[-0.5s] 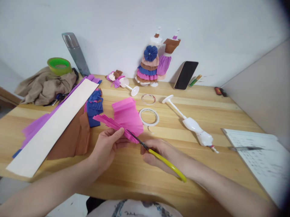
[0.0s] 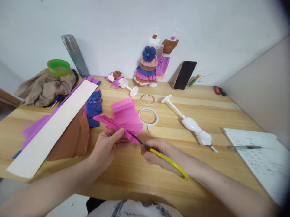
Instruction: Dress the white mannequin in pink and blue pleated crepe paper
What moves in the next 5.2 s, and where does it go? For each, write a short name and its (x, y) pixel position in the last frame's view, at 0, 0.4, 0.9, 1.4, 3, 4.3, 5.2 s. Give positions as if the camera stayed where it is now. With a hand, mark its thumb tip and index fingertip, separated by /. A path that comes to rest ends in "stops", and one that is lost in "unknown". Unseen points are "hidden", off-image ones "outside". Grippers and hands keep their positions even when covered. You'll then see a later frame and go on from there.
pink pleated crepe paper bundle: (117, 127) (117, 125) (106, 110) (109, 125) (105, 127) (105, 127) (93, 124)
scissors with red and yellow handles: (151, 150) (147, 146) (143, 138) (146, 144) (131, 142) stops
left hand: (128, 129)/(127, 133) (128, 126)/(127, 130) (111, 108)/(111, 111) (115, 125)/(116, 128) (113, 129)/(113, 131) (113, 127)/(114, 129) (103, 126)/(102, 127)
right hand: (140, 154)/(146, 158) (135, 152)/(146, 155) (138, 156)/(135, 140) (140, 157)/(139, 150) (119, 148)/(132, 151) (120, 148)/(134, 149) (131, 144)/(132, 138)

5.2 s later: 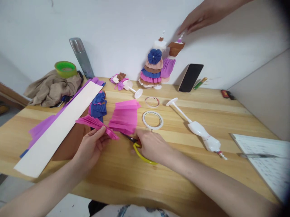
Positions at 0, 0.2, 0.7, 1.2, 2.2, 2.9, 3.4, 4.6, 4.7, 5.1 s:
pink pleated crepe paper bundle: (98, 125) (92, 122) (113, 122) (126, 128) (137, 127) (139, 148) (134, 153) (139, 154) (140, 151) (132, 150)
left hand: (108, 128)/(107, 129) (102, 123)/(102, 124) (120, 124)/(119, 127) (135, 138)/(131, 141) (136, 137)/(134, 129) (133, 144)/(134, 157) (125, 133)/(128, 143) (119, 133)/(120, 137) (123, 140)/(124, 149) (132, 144)/(128, 151)

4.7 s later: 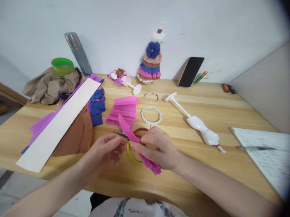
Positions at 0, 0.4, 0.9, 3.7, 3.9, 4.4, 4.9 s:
pink pleated crepe paper bundle: (137, 144) (129, 143) (126, 139) (130, 141) (133, 138) (118, 126) (122, 130)
scissors with red and yellow handles: (131, 140) (131, 140) (131, 140) (131, 140) (131, 140) (135, 146) (161, 139)
mannequin in tiered dress with blue flower: (151, 61) (151, 61) (151, 61) (250, 106) (256, 112) stops
small mannequin with purple bow dress: (122, 79) (122, 79) (121, 79) (220, 100) stops
left hand: (121, 135)/(122, 143) (129, 137)/(125, 144) (125, 131)/(123, 136) (134, 134)/(127, 141) (138, 132)/(131, 137) (121, 123)/(115, 130) (125, 126)/(118, 134)
right hand: (132, 145)/(140, 155) (127, 147)/(130, 151) (133, 85)/(132, 87) (234, 90)/(238, 87) (165, 110)/(163, 113) (141, 140)/(132, 134) (165, 146)/(156, 137)

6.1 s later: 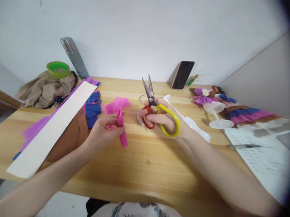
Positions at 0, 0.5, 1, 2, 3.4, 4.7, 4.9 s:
pink pleated crepe paper bundle: (121, 126) (127, 133) (125, 141) (126, 144) (124, 137) (120, 135) (120, 135)
scissors with red and yellow handles: (154, 107) (135, 108) (135, 119) (129, 121) (134, 118) (135, 133) (144, 127)
left hand: (124, 127)/(123, 132) (130, 141)/(128, 145) (134, 141)/(129, 144) (136, 145)/(129, 147) (127, 133)/(123, 140) (122, 135)/(119, 140) (121, 134)/(118, 137)
right hand: (145, 121)/(147, 108) (123, 118)/(129, 106) (126, 129)/(133, 118) (126, 126)/(127, 118) (123, 127)/(131, 116) (127, 143)/(128, 134) (134, 138)/(134, 124)

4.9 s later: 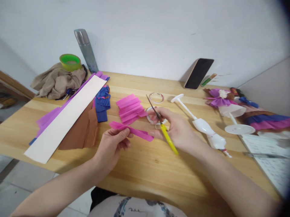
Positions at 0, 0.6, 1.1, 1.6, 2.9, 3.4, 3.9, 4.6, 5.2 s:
pink pleated crepe paper bundle: (131, 130) (128, 130) (130, 132) (130, 132) (130, 132) (131, 132) (114, 117) (149, 123) (158, 118)
scissors with red and yellow handles: (161, 124) (156, 134) (156, 136) (155, 136) (154, 135) (154, 136) (154, 136) (144, 141) (144, 141)
left hand: (133, 129)/(129, 132) (136, 131)/(133, 132) (141, 134)/(139, 133) (139, 135)/(137, 135) (139, 135)/(138, 137) (139, 135)/(138, 137) (113, 116)/(110, 121) (136, 114)/(131, 129) (140, 123)/(143, 135)
right hand: (146, 134)/(146, 120) (161, 141)/(152, 134) (149, 146)/(146, 131) (150, 147)/(146, 130) (149, 143)/(146, 131) (149, 141)/(146, 132) (151, 139)/(149, 131) unknown

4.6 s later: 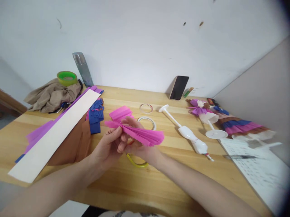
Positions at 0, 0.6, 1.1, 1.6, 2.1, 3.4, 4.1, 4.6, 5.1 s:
pink pleated crepe paper bundle: (135, 133) (144, 128) (139, 124) (138, 127) (136, 128) (133, 128) (125, 121) (125, 122) (112, 108)
bare white mannequin: (187, 133) (187, 133) (187, 133) (187, 133) (187, 133) (187, 133) (187, 133) (185, 130) (149, 94)
left hand: (124, 125)/(121, 139) (129, 133)/(132, 144) (135, 136)/(134, 129) (144, 136)/(140, 139) (139, 136)/(139, 138) (140, 138)/(136, 138) (130, 128)/(127, 131) (130, 128)/(127, 132) (119, 116)/(117, 119)

